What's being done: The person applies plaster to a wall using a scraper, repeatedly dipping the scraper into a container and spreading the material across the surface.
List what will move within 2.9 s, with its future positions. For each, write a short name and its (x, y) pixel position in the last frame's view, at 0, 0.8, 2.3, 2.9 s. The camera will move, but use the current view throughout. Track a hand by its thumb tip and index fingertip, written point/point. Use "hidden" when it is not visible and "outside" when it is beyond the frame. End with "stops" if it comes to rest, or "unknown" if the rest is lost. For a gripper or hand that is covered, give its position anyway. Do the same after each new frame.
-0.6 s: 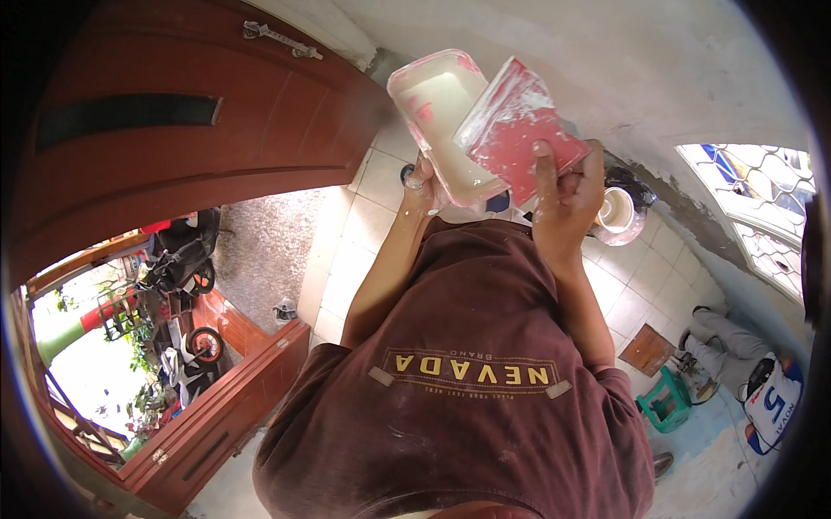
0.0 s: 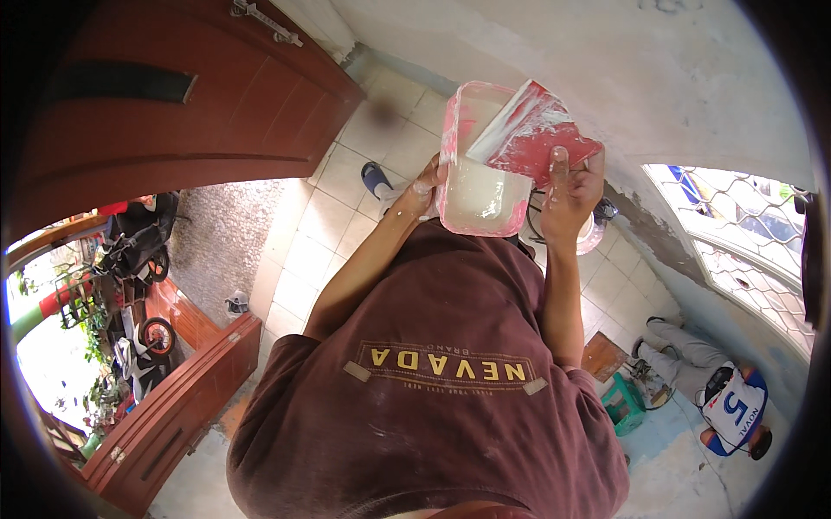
pink rectangular plaster container: (484, 161) (489, 153) (501, 146) (471, 117)
red plastic scraper: (532, 134) (525, 126) (535, 127) (484, 132)
left hand: (450, 183)/(466, 147) (465, 170)/(477, 137) (464, 137)/(491, 123) (414, 96)/(479, 88)
right hand: (559, 149)/(564, 139) (549, 139)/(553, 132) (557, 140)/(564, 140) (499, 141)/(511, 123)

